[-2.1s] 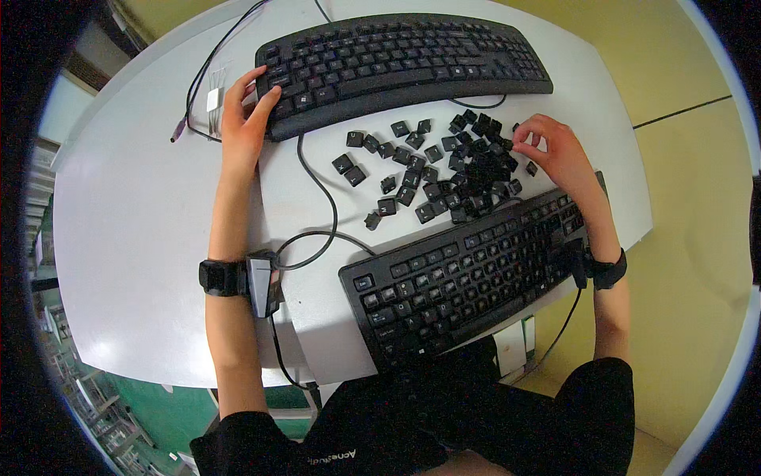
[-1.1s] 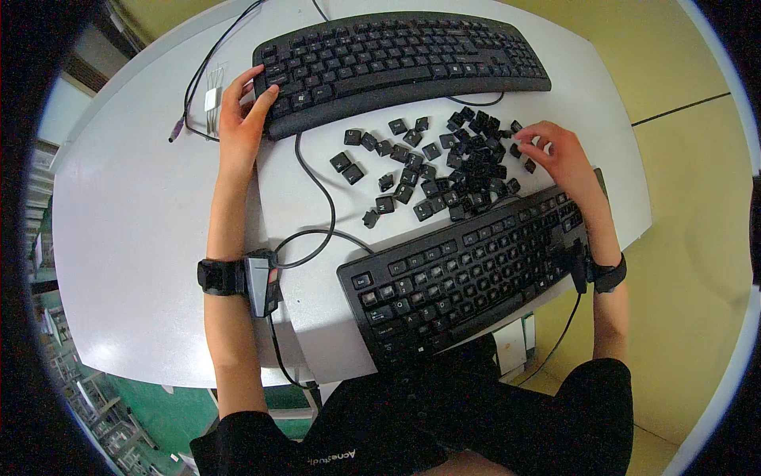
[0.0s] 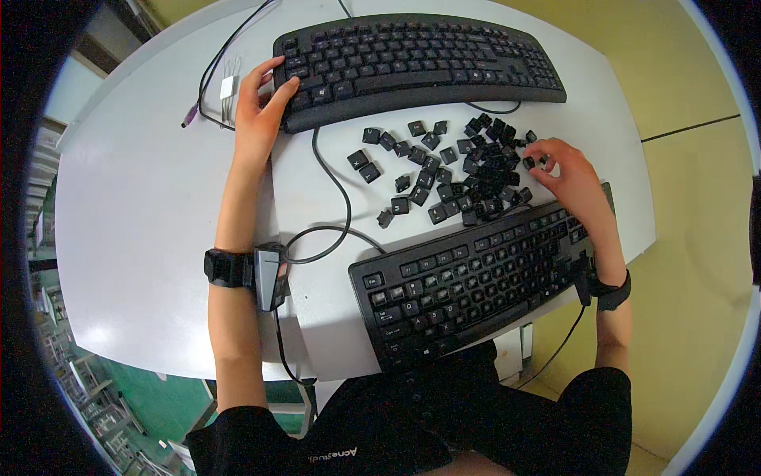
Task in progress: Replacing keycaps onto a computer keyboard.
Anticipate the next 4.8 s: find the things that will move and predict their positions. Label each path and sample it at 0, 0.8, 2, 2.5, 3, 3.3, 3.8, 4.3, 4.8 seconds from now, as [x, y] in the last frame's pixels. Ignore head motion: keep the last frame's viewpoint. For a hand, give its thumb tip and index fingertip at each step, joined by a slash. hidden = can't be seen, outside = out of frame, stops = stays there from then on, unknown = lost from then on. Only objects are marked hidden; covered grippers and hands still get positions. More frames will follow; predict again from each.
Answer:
black keycap: [529, 163] [511, 181] [450, 293] [450, 293] [449, 294] [450, 295] [462, 288] stops
right hand: [531, 172]/[532, 154] [513, 192]/[512, 170] [457, 305]/[452, 286] [457, 305]/[451, 285] [459, 307]/[451, 288] [461, 304]/[449, 287] [473, 301]/[462, 281] stops

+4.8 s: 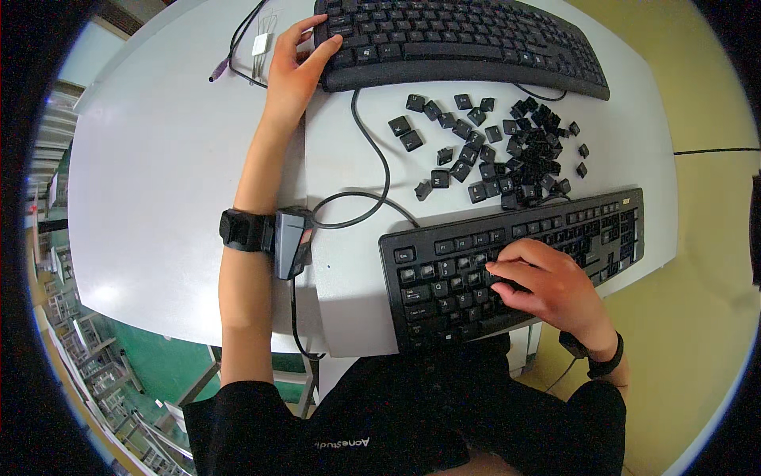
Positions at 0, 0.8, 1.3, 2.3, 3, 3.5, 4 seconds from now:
black keycap: [493, 280] hidden hidden [477, 278] stops
right hand: [499, 292]/[498, 271] [497, 273]/[497, 262] [490, 272]/[493, 258] [532, 162]/[527, 150] [531, 181]/[537, 166] [552, 174]/[547, 159] [548, 173]/[548, 159]

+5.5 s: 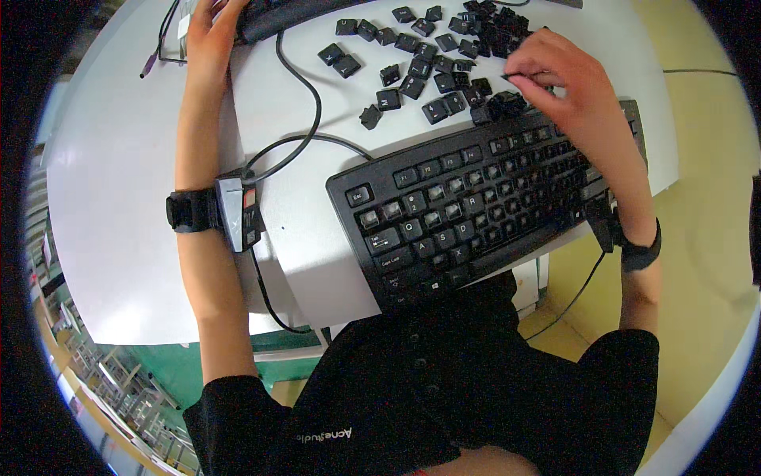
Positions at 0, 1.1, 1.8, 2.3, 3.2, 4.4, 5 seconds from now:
black keycap: [509, 79] [493, 240] [483, 231] hidden hidden hidden [448, 253]
left hand: outside outside [235, 3]/outside [240, 1]/outside [238, 3]/outside outside [246, 0]/outside
right hand: [516, 87]/[519, 74] [507, 249]/[502, 235] [505, 243]/[503, 239] [505, 256]/[502, 243] [501, 232]/[497, 221] [497, 239]/[491, 226] [567, 142]/[572, 111]

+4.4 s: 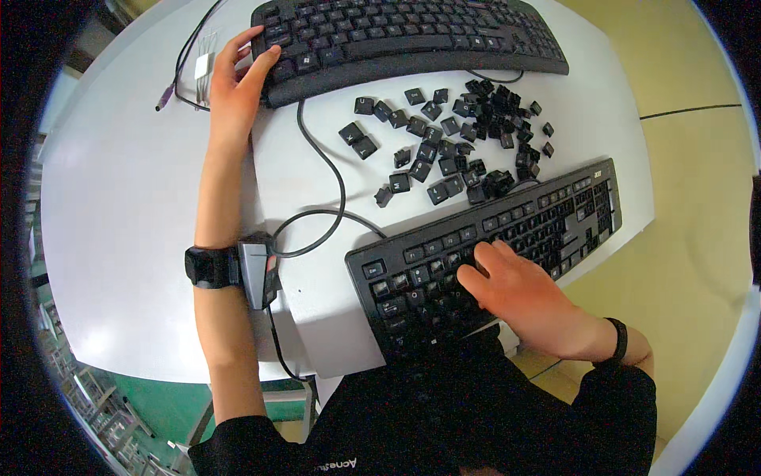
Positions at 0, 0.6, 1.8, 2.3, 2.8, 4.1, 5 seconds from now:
black keycap: hidden hidden [508, 175] [509, 164] [502, 162] [498, 202] [444, 292]
right hand: [486, 296]/[482, 286] [548, 206]/[554, 178] [513, 187]/[504, 171] [513, 176]/[509, 163] [508, 164]/[505, 154] [503, 214]/[498, 194] [451, 304]/[455, 288]

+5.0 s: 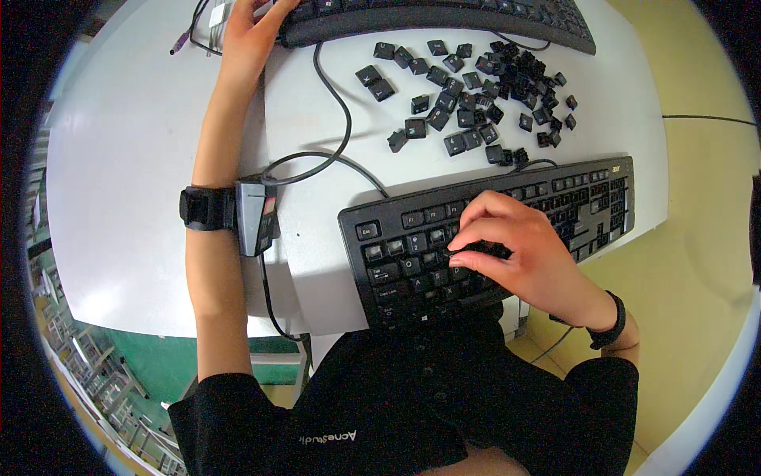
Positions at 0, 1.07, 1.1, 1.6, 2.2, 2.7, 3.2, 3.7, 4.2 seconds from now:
black keycap: [526, 121] [526, 121] [526, 121] [526, 121] [526, 121] [526, 121] [523, 129] [521, 135] [429, 259]
right hand: [459, 267]/[465, 250] [457, 263]/[469, 256] [457, 264]/[469, 257] [464, 252]/[463, 256] [461, 287]/[464, 280] [434, 243]/[434, 228] [502, 171]/[500, 157] [527, 145]/[525, 132] [442, 269]/[446, 259]

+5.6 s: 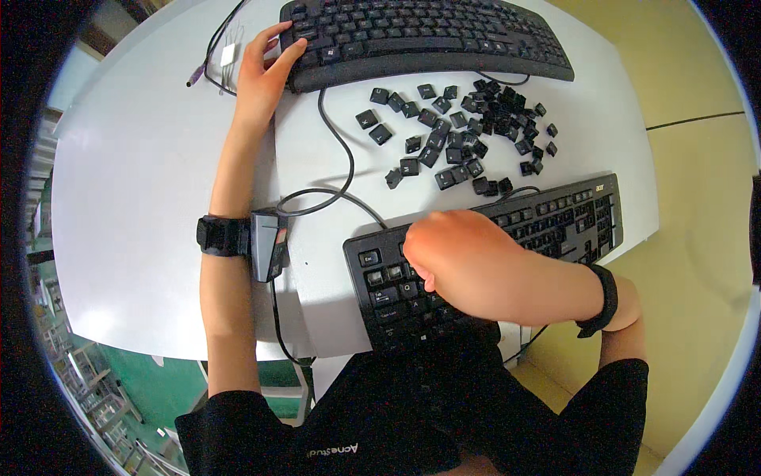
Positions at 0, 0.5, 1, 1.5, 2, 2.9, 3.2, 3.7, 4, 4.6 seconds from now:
black keycap: [380, 134] [380, 134] [380, 134] [380, 134] [380, 134] [380, 134] [380, 134] [365, 125] [414, 122] [479, 258]
right hand: [430, 267]/[435, 268] [441, 305]/[443, 299] [430, 254]/[415, 233] [407, 260]/[368, 240] [467, 191]/[449, 165] [502, 138]/[500, 132] [508, 124]/[507, 120] [396, 139]/[383, 137] [422, 140]/[423, 125] [485, 264]/[489, 254]

